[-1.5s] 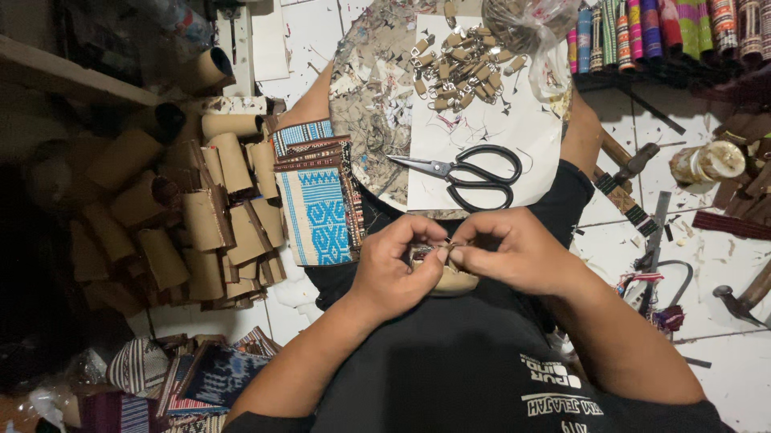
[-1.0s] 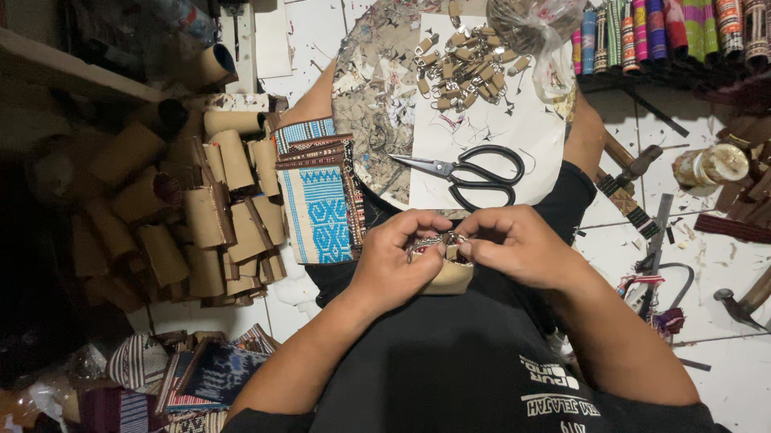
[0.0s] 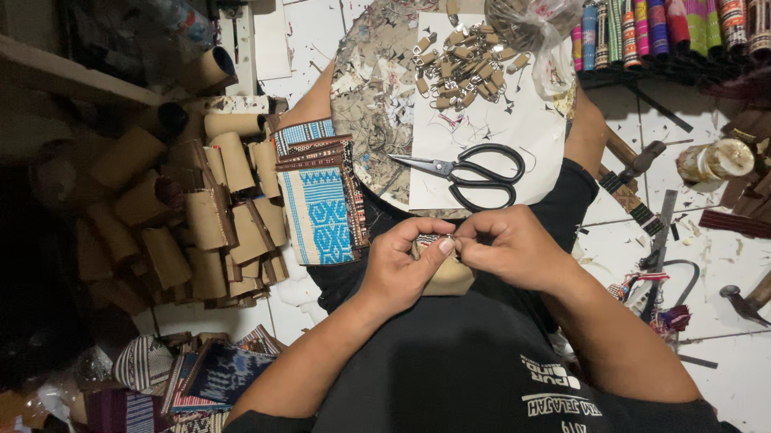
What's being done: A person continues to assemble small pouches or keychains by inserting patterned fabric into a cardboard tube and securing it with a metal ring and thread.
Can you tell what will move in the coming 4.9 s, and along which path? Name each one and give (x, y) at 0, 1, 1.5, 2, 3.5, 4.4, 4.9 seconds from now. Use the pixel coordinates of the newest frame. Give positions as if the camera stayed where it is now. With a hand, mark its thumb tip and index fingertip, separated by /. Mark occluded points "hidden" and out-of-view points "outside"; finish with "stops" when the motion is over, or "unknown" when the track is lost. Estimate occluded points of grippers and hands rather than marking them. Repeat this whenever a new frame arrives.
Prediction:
tan zippered pouch with dark patterned lining: (446, 267) (445, 268) (444, 268) (444, 269) (450, 212) (446, 203) (430, 225)
left hand: (450, 243)/(449, 228) (437, 242)/(449, 229) (438, 241)/(450, 232) (435, 241)/(449, 237) (416, 224)/(409, 199) (427, 252)/(427, 234) (424, 260)/(438, 230)
right hand: (459, 243)/(459, 251) (459, 242)/(455, 247) (460, 242)/(459, 250) (458, 245)/(455, 251) (498, 225)/(489, 210) (485, 188)/(480, 189) (464, 211)/(454, 216)

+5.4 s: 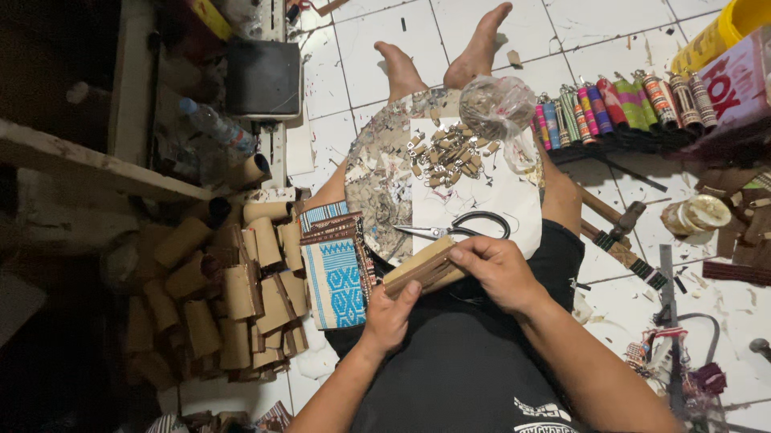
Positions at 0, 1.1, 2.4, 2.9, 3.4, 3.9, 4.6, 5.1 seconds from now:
tan zippered pouch with dark patterned lining: (424, 268) (446, 251) (125, 379) (135, 370) (153, 331) (136, 329) stops
left hand: (417, 281)/(425, 272) (402, 273)/(393, 267) (126, 394)/(104, 407) (118, 394)/(107, 400) (181, 355)/(186, 362) (128, 357)/(104, 353) (198, 284)/(157, 279) (213, 305)/(185, 315)
right hand: (452, 250)/(448, 253) (479, 240)/(477, 242) (567, 170)/(571, 166) (395, 65)/(403, 67) (602, 232)/(602, 223) (591, 233)/(593, 228) (586, 227)/(590, 226) (589, 226)/(591, 224)

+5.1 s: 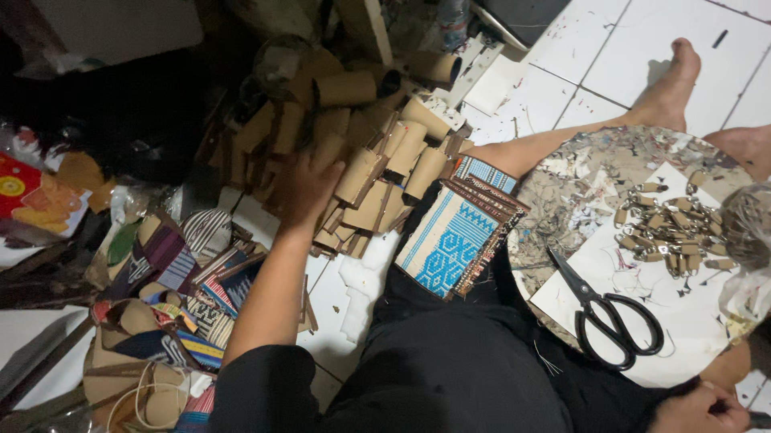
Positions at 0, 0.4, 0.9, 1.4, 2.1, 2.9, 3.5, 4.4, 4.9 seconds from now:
blue and cream woven pouch with tan backing: (448, 242) (448, 242) (448, 242) (448, 242) (448, 242) (448, 242) (442, 243) (448, 246) (490, 265)
left hand: (338, 163)/(308, 150) (229, 168)/(205, 164) (279, 165)/(267, 146) (288, 140)/(262, 117) (283, 189)/(278, 174) (354, 175)/(333, 153) (443, 228)/(425, 190) (433, 214)/(426, 208) (458, 242)/(458, 228)
right hand: (711, 390)/(716, 390) (709, 377)/(716, 378) (718, 382)/(721, 384) (720, 390)/(719, 392) (703, 387)/(711, 384) (699, 381)/(701, 385) (700, 388)/(702, 390) (705, 391)/(712, 395) (619, 347)/(630, 337)

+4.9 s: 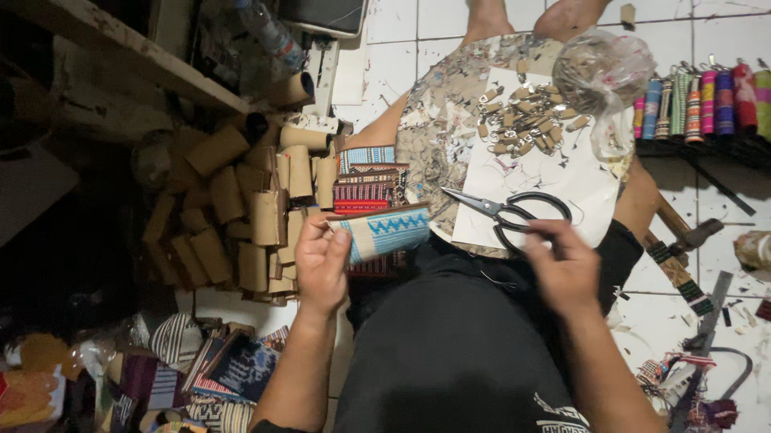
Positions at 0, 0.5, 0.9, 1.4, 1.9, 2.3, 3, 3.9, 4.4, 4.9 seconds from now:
blue and cream woven pouch with tan backing: (381, 233) (499, 229) (518, 214) (490, 242) (479, 277) (484, 295) (471, 285) stops
left hand: (341, 230)/(338, 218) (468, 286)/(464, 253) (439, 249)/(439, 242) (425, 254)/(429, 227) (437, 269)/(451, 259) (462, 261)/(469, 245) (481, 282)/(478, 255) (475, 261)/(475, 249) (481, 265)/(480, 257) (481, 266)/(479, 260)
right hand: (529, 238)/(532, 226) (533, 211)/(538, 208) (563, 212)/(583, 197) (530, 266)/(547, 220) (547, 256)/(540, 241) (512, 253)/(497, 247) (507, 256)/(487, 244) (496, 268)/(490, 255) stops

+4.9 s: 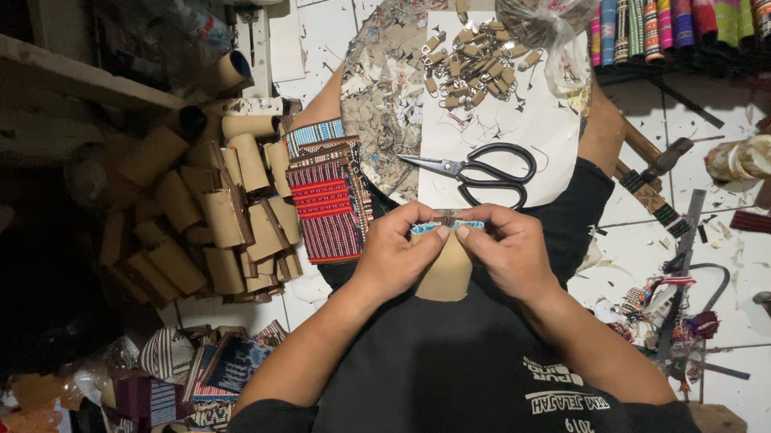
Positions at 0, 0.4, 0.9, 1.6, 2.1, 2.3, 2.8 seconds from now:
metal zipper slider with tan pull tab: hidden hidden hidden (485, 123) (493, 177) (466, 212) (458, 216)
left hand: (443, 236)/(441, 230) (446, 229)/(440, 224) (428, 224)/(426, 220) (428, 223)/(425, 221) (446, 233)/(442, 229) (447, 231)/(442, 225) (441, 227)/(442, 221)
right hand: (455, 231)/(455, 217) (450, 230)/(451, 215) (492, 126)/(498, 113) (485, 127)/(486, 114) (489, 187)/(493, 167) (469, 223)/(469, 203) (456, 223)/(450, 212)

